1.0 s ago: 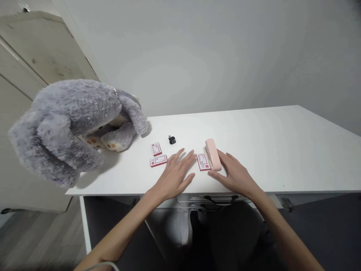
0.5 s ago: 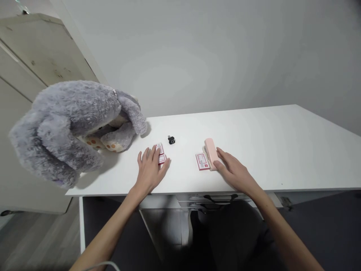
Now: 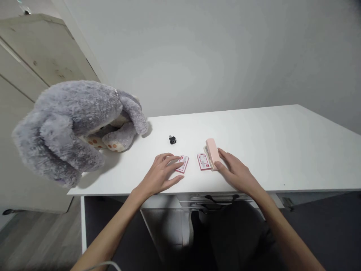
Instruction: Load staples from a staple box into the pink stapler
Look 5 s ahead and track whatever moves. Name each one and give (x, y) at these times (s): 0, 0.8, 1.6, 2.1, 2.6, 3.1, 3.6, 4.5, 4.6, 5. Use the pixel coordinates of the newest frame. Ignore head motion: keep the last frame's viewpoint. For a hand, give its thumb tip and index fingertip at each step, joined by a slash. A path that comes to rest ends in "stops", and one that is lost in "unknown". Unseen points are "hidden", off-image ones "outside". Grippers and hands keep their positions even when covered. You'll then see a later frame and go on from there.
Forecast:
red and white staple box: (182, 163) (202, 157) (204, 160) stops
red and white staple box: (163, 152) (165, 160) (165, 159) (183, 155) (206, 155) stops
black binder clip: (173, 140) (173, 140) (173, 140) (173, 140) (173, 140) (173, 140) (173, 140) (178, 140) (184, 142) (200, 146)
left hand: (181, 176)/(185, 165) (208, 169)/(201, 153) (171, 170)/(167, 149) (184, 165)/(179, 148) (210, 167)/(207, 151) (193, 152)/(194, 145) (172, 158)/(177, 149) (172, 152)/(179, 140) (174, 154)/(185, 141) (192, 162)/(201, 147)
right hand: (216, 163)/(216, 149) (216, 161)/(215, 150) (217, 160)/(215, 150) (217, 161)/(216, 149) (218, 159)/(216, 149) (219, 159)/(217, 148) (192, 172)/(181, 159) (172, 181)/(167, 169) (173, 179)/(168, 169) (182, 170)/(178, 168)

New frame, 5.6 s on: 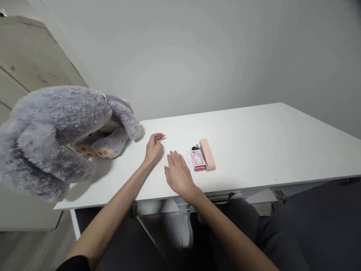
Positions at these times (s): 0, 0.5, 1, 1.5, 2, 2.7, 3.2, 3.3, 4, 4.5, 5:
pink stapler: (208, 154) (214, 153) (240, 149) (274, 143) (289, 141) (291, 140) stops
red and white staple box: (199, 166) (206, 165) (230, 160) (264, 154) (277, 152) (280, 150) stops
red and white staple box: (199, 163) (205, 161) (230, 156) (264, 150) (277, 148) (280, 147) stops
red and white staple box: (197, 157) (204, 156) (230, 151) (264, 145) (278, 143) (281, 142) stops
black binder clip: (195, 148) (199, 146) (221, 142) (249, 137) (262, 136) (266, 136) stops
left hand: (160, 142)/(161, 135) (159, 140)/(158, 136) (159, 142)/(159, 137) (160, 141)/(160, 138) (163, 141)/(163, 138) (165, 142)/(166, 139) (167, 142)/(168, 140) (167, 142)/(168, 140) (169, 143)/(171, 143) stops
right hand: (167, 166)/(167, 155) (174, 155)/(183, 144) (196, 149)/(203, 140) (226, 142)/(229, 137) (235, 140)/(235, 135) (239, 136)/(240, 135) (235, 143)/(235, 135) (237, 144)/(236, 135) (235, 149)/(234, 138) (231, 156)/(230, 144) (232, 155)/(231, 145)

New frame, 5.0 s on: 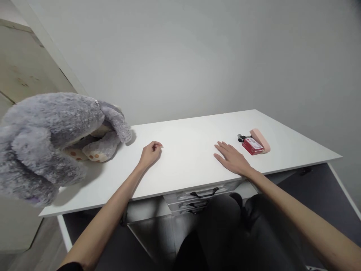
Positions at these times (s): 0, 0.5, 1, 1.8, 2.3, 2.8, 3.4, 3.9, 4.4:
pink stapler: (261, 141) (261, 141) (261, 141) (261, 141) (261, 141) (261, 141) (261, 141) (261, 141) (253, 136)
red and white staple box: (253, 150) (253, 150) (253, 150) (253, 150) (253, 150) (253, 150) (253, 150) (253, 150) (246, 148)
red and white staple box: (253, 147) (253, 147) (253, 147) (253, 147) (253, 147) (253, 147) (253, 147) (253, 147) (246, 145)
left hand: (159, 148)/(162, 147) (157, 145)/(159, 144) (156, 146)/(159, 145) (154, 146)/(159, 145) (154, 146)/(159, 146) (156, 145)/(160, 146) (163, 149)/(166, 150) (166, 150)/(169, 150) (168, 146)/(170, 146)
right hand: (215, 155)/(214, 147) (215, 155)/(214, 147) (216, 155)/(214, 146) (216, 155)/(214, 147) (216, 154)/(214, 147) (216, 154)/(214, 147) (219, 156)/(216, 147) (262, 134)/(264, 127) (251, 135)/(250, 134)

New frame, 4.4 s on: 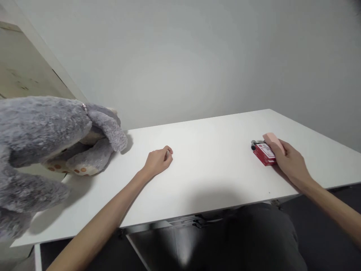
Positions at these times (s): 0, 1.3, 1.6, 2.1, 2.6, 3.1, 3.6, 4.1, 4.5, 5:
pink stapler: (274, 145) (197, 152) (197, 153) (197, 154) (197, 154) (197, 154) (197, 155) (197, 155) (197, 154) (199, 150)
red and white staple box: (265, 159) (196, 165) (193, 167) (191, 167) (160, 160) (154, 157) (160, 159) (169, 158) (161, 160) hidden
red and white staple box: (265, 155) (193, 164) (190, 165) (189, 165) (158, 158) (152, 156) (159, 157) (156, 157) (154, 158) (152, 158)
red and white staple box: (266, 151) (189, 160) (186, 160) (186, 162) (155, 156) (149, 154) (156, 156) (152, 156) (148, 157) (143, 157)
black binder clip: (255, 145) (188, 150) (189, 153) stops
left hand: (169, 155)/(171, 155) (194, 174)/(186, 152) (196, 179)/(185, 151) (192, 177)/(185, 152) (159, 167)/(153, 148) (157, 161)/(147, 145) (164, 165)/(159, 149) (174, 166)/(170, 150) (170, 166)/(166, 152) (181, 167)/(187, 156)
right hand: (272, 143)/(269, 141) (204, 151)/(201, 143) (201, 152)/(198, 144) (203, 151)/(197, 144) (204, 151)/(198, 147) (204, 153)/(197, 148) (204, 153)/(197, 148) (203, 153)/(196, 149) (199, 156)/(196, 149) (205, 153)/(201, 148)

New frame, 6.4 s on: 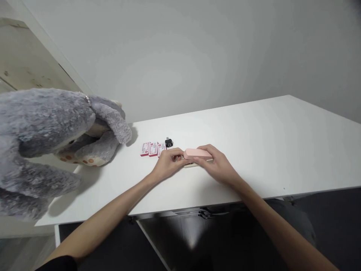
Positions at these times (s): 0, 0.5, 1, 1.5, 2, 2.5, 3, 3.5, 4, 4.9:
pink stapler: (197, 155) (199, 155) (197, 158) (195, 158) (195, 160) (196, 160) (196, 158) (192, 149) (170, 135) (168, 134)
left hand: (193, 160)/(190, 161) (196, 164)/(188, 165) (194, 163)/(195, 159) (194, 167)/(197, 165) (190, 162)/(190, 162) (186, 160)/(184, 156) (179, 146)/(178, 146) (161, 134)/(168, 136) (189, 162)/(193, 162) unknown
right hand: (195, 158)/(196, 153) (197, 155)/(196, 152) (199, 151)/(193, 152) (197, 153)/(192, 152) (197, 153)/(193, 153) (197, 153)/(193, 153) (195, 157)/(195, 153) (196, 150)/(194, 138) (174, 137)/(173, 127) (177, 154)/(176, 150)

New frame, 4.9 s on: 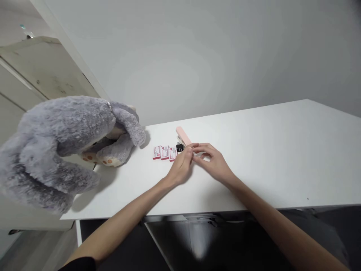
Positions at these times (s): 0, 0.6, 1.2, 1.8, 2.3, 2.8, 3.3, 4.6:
red and white staple box: (173, 154) (173, 152) (173, 142) (195, 152) (189, 147) (190, 147) (187, 143) (199, 150)
right hand: (192, 156)/(190, 152) (198, 148)/(199, 149) (198, 150)/(197, 149) (198, 155)/(193, 155) (200, 151)/(193, 148) (198, 151)/(198, 151) (198, 149)/(196, 148) (206, 144)/(203, 141)

